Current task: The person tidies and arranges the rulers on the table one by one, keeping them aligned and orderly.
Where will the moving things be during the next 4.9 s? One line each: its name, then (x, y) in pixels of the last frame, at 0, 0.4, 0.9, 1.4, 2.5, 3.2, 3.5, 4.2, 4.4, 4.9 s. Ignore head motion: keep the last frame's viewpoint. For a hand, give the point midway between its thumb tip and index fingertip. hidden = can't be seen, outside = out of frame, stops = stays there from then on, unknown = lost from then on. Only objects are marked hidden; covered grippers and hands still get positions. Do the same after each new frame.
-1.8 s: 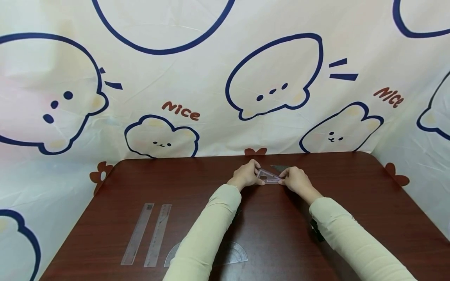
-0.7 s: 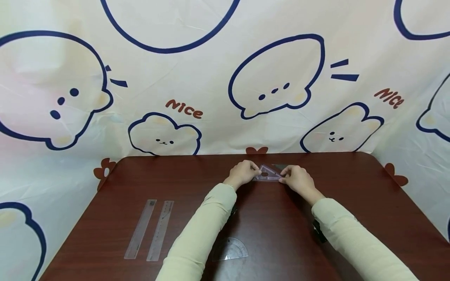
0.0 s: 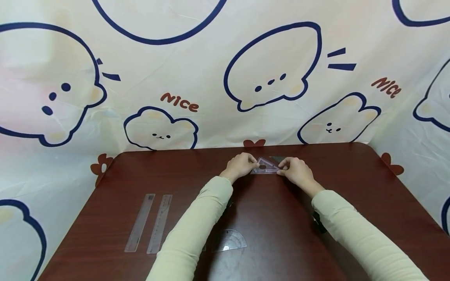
clear purple triangle ruler: (266, 167) (266, 170) (266, 173) (268, 176) (269, 189) (270, 198) (271, 205) (271, 218) (271, 220) (271, 226)
left hand: (254, 165) (254, 167) (254, 170) (256, 173) (257, 186) (257, 196) (258, 204) (257, 215) (257, 218) (257, 224)
right hand: (274, 169) (275, 171) (276, 175) (279, 178) (281, 192) (281, 202) (282, 208) (284, 220) (284, 223) (284, 230)

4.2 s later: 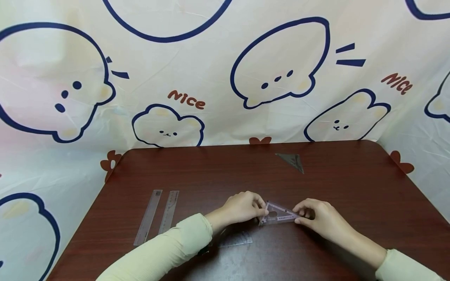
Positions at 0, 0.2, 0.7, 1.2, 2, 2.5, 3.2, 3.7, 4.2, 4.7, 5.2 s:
clear purple triangle ruler: (277, 215) (277, 217) (277, 223) (276, 227) (277, 232) stops
left hand: (263, 212) (263, 215) (263, 221) (262, 226) (261, 230) (262, 230) (261, 229) (263, 224) (267, 213) (269, 195) (272, 184)
right hand: (290, 217) (290, 220) (290, 227) (290, 230) (291, 235) (292, 237) (290, 237) (291, 234) (289, 218) (288, 201) (291, 188)

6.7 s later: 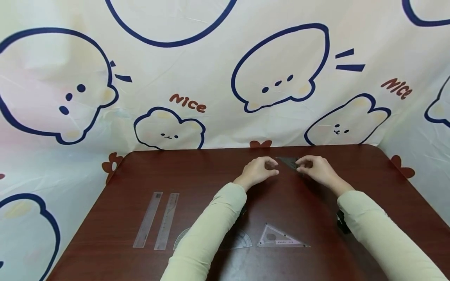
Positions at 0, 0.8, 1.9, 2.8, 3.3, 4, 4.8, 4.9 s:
left hand: (273, 168) (278, 158) (281, 159) (279, 166) (280, 166) (281, 168) (286, 167) (286, 167)

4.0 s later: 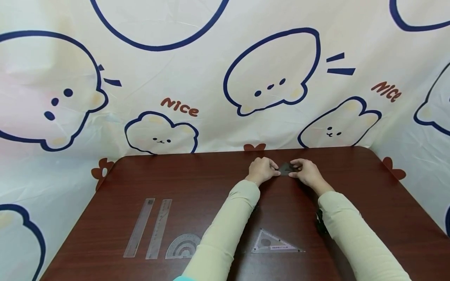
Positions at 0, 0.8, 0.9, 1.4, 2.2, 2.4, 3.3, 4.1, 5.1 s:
right hand: (285, 168) (284, 169) (286, 170) (294, 169) (295, 168) (295, 170) (293, 173) (296, 173) (300, 175)

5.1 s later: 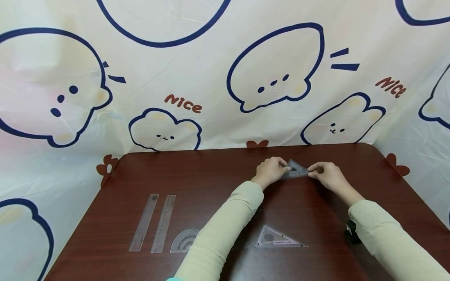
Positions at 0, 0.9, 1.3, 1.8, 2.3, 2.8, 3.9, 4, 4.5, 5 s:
dark gray triangle ruler: (295, 170) (301, 179) (306, 183) (313, 188) (321, 194) (328, 199) (338, 216) (338, 217) (338, 225) (337, 230)
left hand: (285, 167) (292, 175) (298, 180) (305, 185) (312, 191) (319, 197) (330, 214) (330, 216) (330, 225) (328, 230)
right hand: (303, 172) (311, 181) (318, 184) (326, 190) (333, 196) (341, 201) (351, 219) (352, 221) (352, 228) (351, 234)

